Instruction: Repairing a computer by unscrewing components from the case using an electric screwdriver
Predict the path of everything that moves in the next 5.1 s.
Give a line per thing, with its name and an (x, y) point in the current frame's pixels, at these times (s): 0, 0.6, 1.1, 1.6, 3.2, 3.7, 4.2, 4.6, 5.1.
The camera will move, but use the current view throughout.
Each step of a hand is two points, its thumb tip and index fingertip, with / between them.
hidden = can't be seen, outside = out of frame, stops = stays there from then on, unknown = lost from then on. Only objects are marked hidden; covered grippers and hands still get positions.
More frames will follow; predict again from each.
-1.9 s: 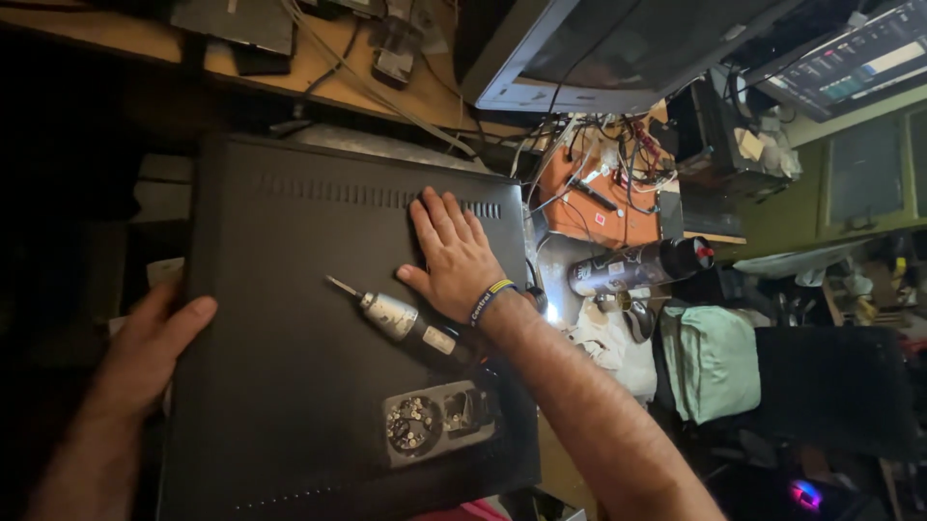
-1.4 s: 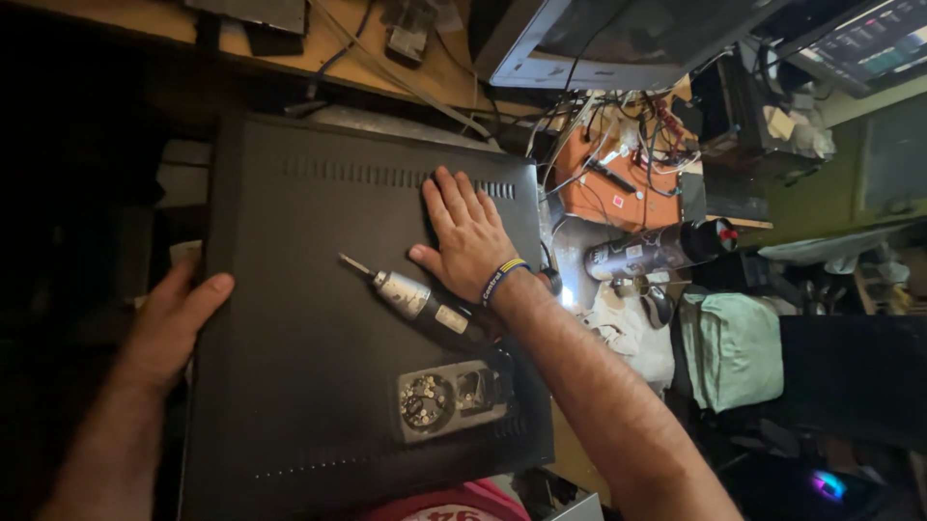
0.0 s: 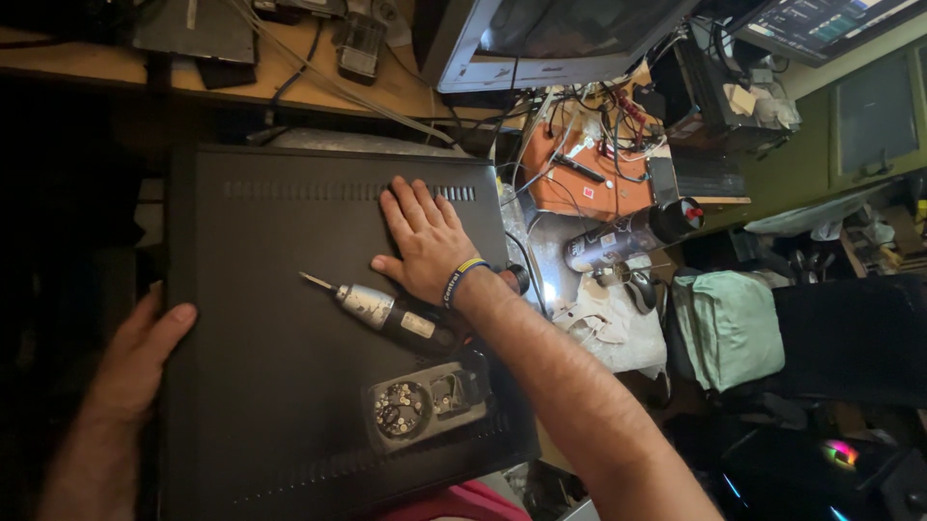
white head magnifier with LED light: (579, 318) (579, 318) (579, 318) (579, 318) (579, 318) (579, 318) (570, 331) (558, 327) (561, 328)
left hand: (185, 310)/(191, 284) (164, 305)/(172, 296) (189, 330)/(173, 311) unknown
right hand: (372, 262)/(386, 192) (497, 358)/(489, 276) (651, 404)/(641, 358) (662, 394)/(651, 358) (624, 338)/(626, 350) (625, 336)/(625, 342) (577, 333)/(576, 320) (572, 324)/(565, 314) (570, 328)/(568, 318)

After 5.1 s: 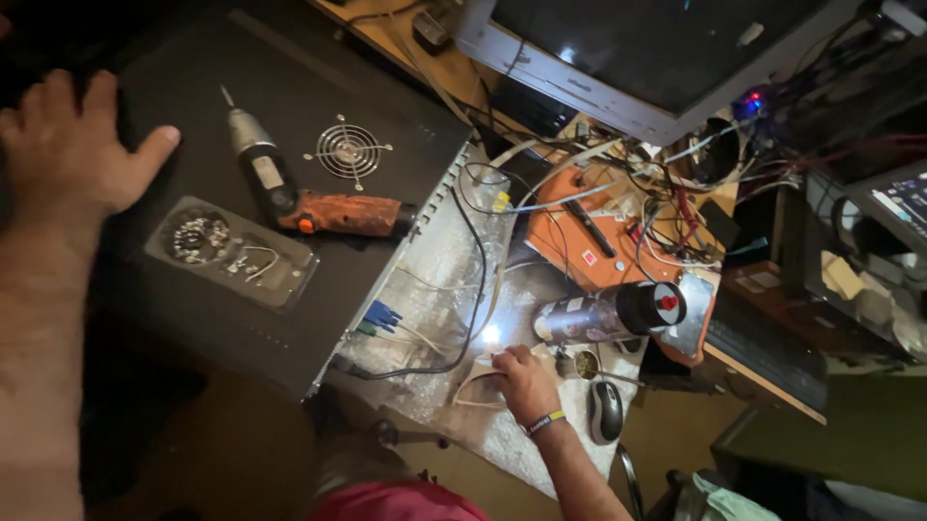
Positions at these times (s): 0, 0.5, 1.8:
white head magnifier with LED light: (487, 378) (503, 348) (281, 80)
right hand: (493, 378)/(497, 366) (518, 356)/(526, 341) (301, 77)/(326, 56)

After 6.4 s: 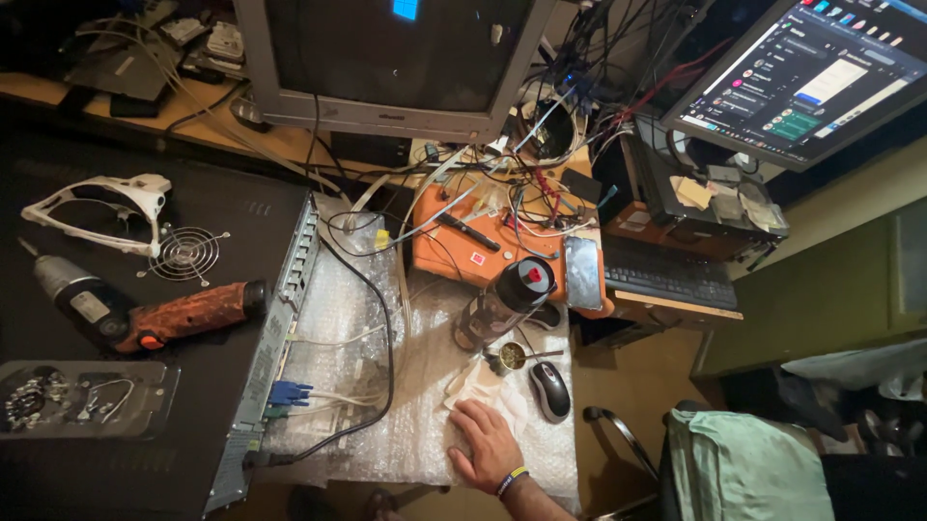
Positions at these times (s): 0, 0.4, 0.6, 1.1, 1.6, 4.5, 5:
right hand: (451, 453)/(452, 416) (452, 453)/(452, 414) (451, 450)/(452, 413) (382, 405)/(380, 376) (103, 459)/(49, 401) unknown

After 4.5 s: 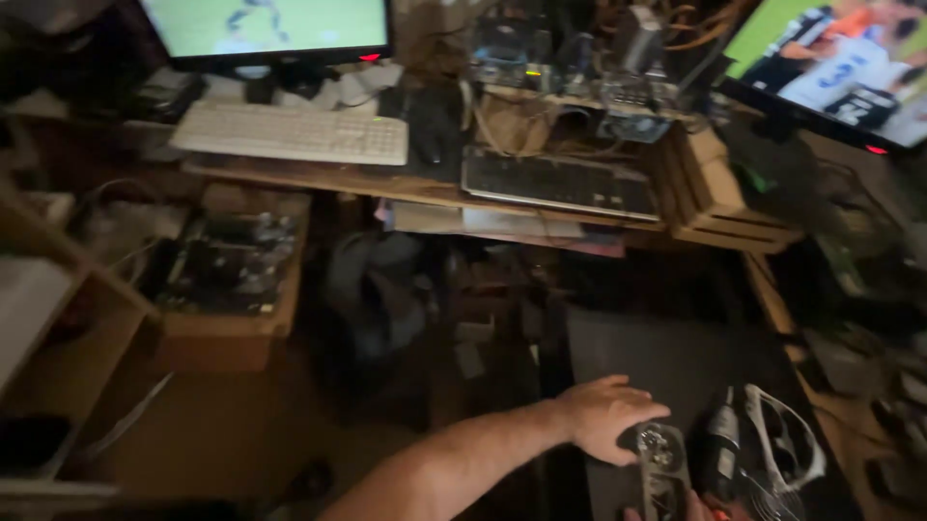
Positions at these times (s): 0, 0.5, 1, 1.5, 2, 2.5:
left hand: (635, 460)/(668, 410) (636, 461)/(675, 410) (638, 452)/(674, 409) (639, 465)/(677, 424) (632, 480)/(698, 446) (611, 470)/(689, 451)

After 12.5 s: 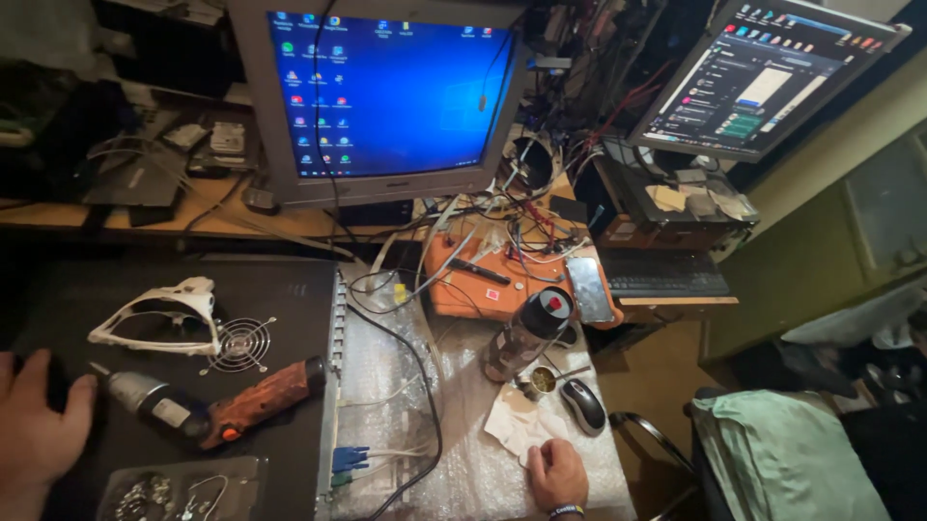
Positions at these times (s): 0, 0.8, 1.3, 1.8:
right hand: (534, 449)/(542, 457) (532, 450)/(539, 455) (567, 421)/(591, 390) (558, 415)/(577, 390)

